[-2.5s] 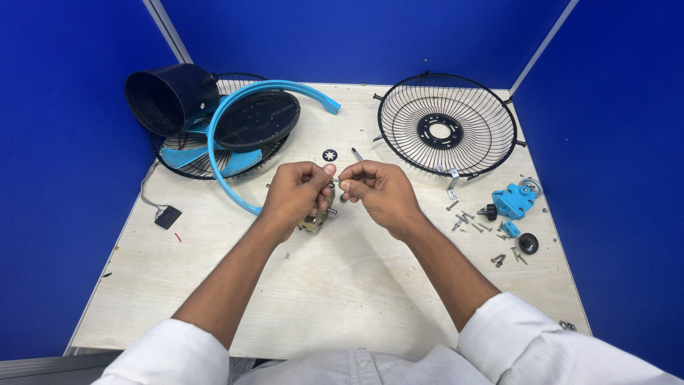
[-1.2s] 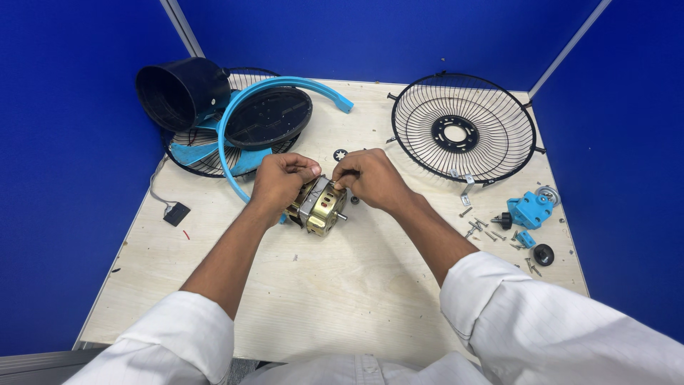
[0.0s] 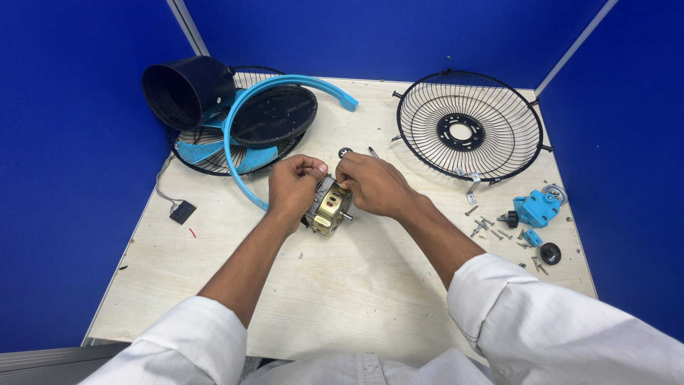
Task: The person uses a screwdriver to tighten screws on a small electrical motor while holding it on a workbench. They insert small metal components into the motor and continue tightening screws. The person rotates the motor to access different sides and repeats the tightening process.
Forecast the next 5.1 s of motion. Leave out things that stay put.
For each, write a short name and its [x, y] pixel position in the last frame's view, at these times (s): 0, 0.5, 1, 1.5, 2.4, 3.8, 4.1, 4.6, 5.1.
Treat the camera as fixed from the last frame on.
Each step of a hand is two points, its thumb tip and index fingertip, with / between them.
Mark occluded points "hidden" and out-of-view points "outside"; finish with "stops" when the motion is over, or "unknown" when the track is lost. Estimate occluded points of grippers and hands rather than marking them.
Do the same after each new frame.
brass-colored electric motor: [327, 206] [328, 208] [328, 205] [327, 206] [325, 202] [329, 199] [330, 195] [330, 193] [321, 181]
black-handled screwdriver: [373, 153] [373, 153] [373, 153] [373, 153] [373, 153] [373, 153] [373, 153] [387, 168] [395, 183]
long silver screw: [337, 182] [337, 182] [335, 180] [334, 179] [339, 178] [334, 178] [336, 176] [335, 176] [332, 169]
left hand: [324, 172]/[326, 171] [325, 173]/[327, 174] [324, 173]/[326, 172] [321, 173]/[320, 167] [329, 167]/[325, 164] [341, 207]/[328, 169] [343, 200]/[328, 170] [345, 198]/[328, 169] [337, 187]/[322, 154]
right hand: [349, 187]/[348, 189] [349, 185]/[349, 189] [350, 180]/[345, 183] [341, 181]/[339, 180] [345, 180]/[343, 180] [345, 184]/[344, 182] [342, 179]/[343, 179] [372, 184]/[376, 173] [409, 207]/[410, 194]

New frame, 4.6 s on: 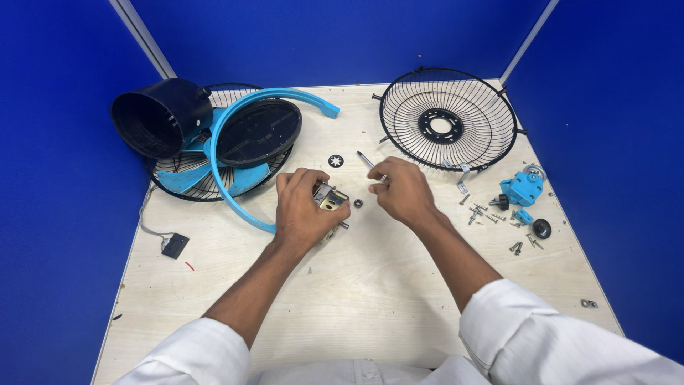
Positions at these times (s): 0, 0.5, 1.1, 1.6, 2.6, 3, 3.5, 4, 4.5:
brass-colored electric motor: [328, 206] [318, 195] [317, 193] [315, 194] stops
black-handled screwdriver: [379, 174] [390, 188] [379, 211] [381, 207] [381, 205] [380, 198] [379, 193] stops
long silver screw: [331, 188] [327, 182] [322, 174] [318, 175] stops
left hand: [344, 209]/[323, 182] [335, 200]/[315, 168] [332, 194]/[311, 171] [332, 195]/[308, 172] [333, 194]/[310, 173] [333, 195]/[309, 174] [333, 190]/[305, 171] stops
right hand: [368, 192]/[370, 180] [406, 209]/[405, 196] [400, 235]/[392, 219] [400, 236]/[392, 209] [396, 222]/[390, 204] [409, 189]/[401, 203] [419, 185]/[409, 195] [424, 177]/[412, 196] [428, 175]/[415, 196]

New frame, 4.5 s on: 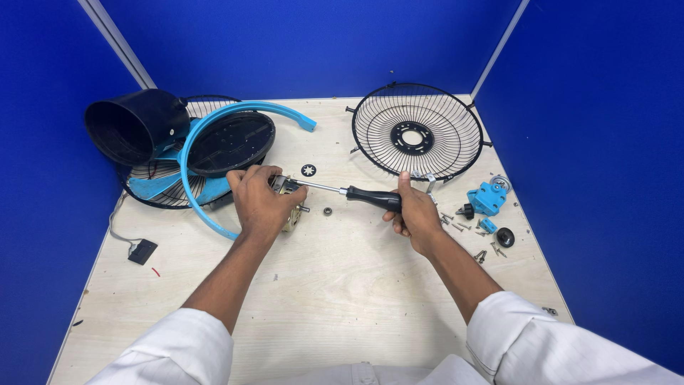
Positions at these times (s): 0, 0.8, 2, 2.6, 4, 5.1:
right hand: [399, 179]/[388, 199] [387, 188]/[393, 185] [396, 181]/[384, 201] [393, 183]/[388, 189] [387, 188]/[385, 196] [372, 206]/[376, 211]

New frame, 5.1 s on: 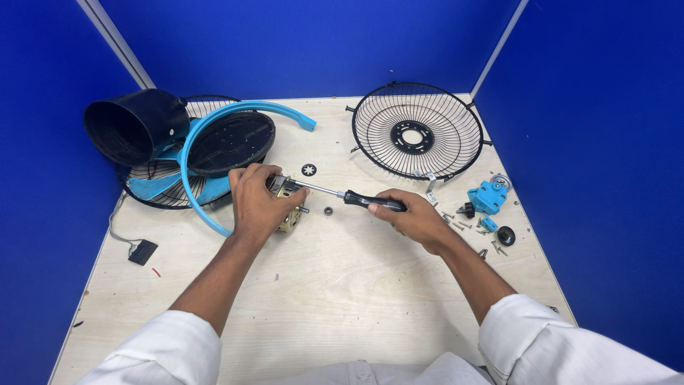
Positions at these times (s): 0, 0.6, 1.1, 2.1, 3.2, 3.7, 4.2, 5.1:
brass-colored electric motor: [285, 201] [284, 205] [286, 206] [283, 208] [288, 200] [287, 202] [277, 205] [288, 221]
black-handled screwdriver: [348, 197] [347, 205] [350, 205] [364, 198] [340, 165] stops
left hand: [306, 197]/[278, 177] [302, 202]/[278, 183] [303, 202]/[281, 184] [300, 205]/[275, 181] [309, 219]/[268, 188] [295, 210]/[273, 178] [319, 211]/[320, 199] [313, 193]/[312, 196]
right hand: [370, 206]/[375, 211] [363, 215]/[358, 210] [358, 214]/[356, 211] [379, 207]/[378, 200] [408, 207]/[415, 202] [425, 225]/[427, 214] [329, 195]/[328, 195] [321, 196]/[315, 193]

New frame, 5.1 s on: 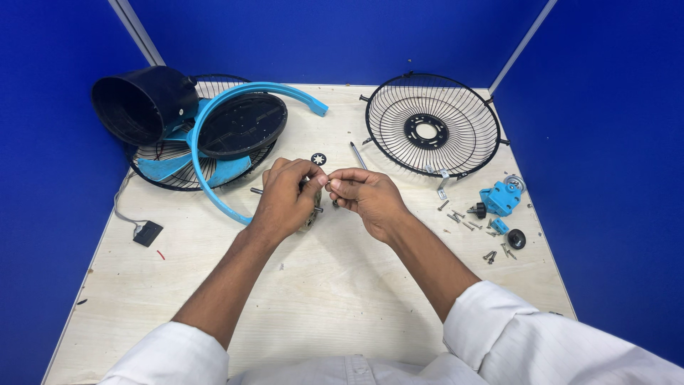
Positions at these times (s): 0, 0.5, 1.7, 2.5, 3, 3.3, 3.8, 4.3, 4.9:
brass-colored electric motor: [299, 205] [303, 203] [281, 191] stops
long silver screw: [327, 180] [334, 176] [338, 176] [340, 170] stops
tiny metal nut: [325, 180] [332, 174] [336, 175] [338, 170] stops
left hand: [326, 179]/[324, 182] [330, 174]/[326, 178] [334, 169]/[330, 173] [315, 195]/[333, 177] [310, 193]/[334, 164] [321, 191]/[335, 167] [315, 192]/[332, 172] [317, 196]/[335, 183] [311, 193]/[332, 181]
right hand: [334, 182]/[328, 180] [339, 177]/[333, 174] [344, 177]/[339, 174] [348, 174]/[345, 168] stops

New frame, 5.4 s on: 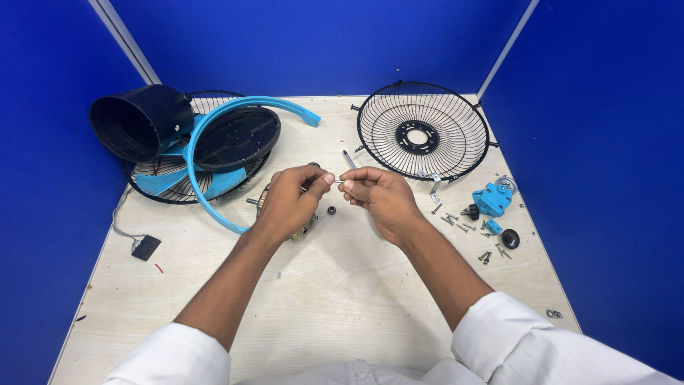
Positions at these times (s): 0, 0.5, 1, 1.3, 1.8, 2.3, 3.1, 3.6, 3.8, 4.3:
brass-colored electric motor: [286, 212] [286, 212] [286, 212] [304, 216] [296, 212] [294, 211] stops
long silver screw: [338, 182] [333, 185] [330, 186] [328, 188] [312, 191] [302, 189] stops
left hand: [332, 179]/[329, 181] [330, 188]/[333, 182] [327, 189]/[330, 181] [311, 171]/[312, 192] [282, 176]/[284, 180] [286, 173]/[290, 178] [286, 173]/[290, 177] [283, 178]/[285, 177] [287, 177]/[290, 178] [285, 180]/[291, 175]
right hand: [346, 184]/[342, 179] [343, 186]/[339, 182] [341, 188]/[337, 184] [336, 193]/[334, 186] [321, 195]/[317, 190] [317, 190]/[309, 190] [314, 190]/[308, 193] [306, 189]/[306, 187] stops

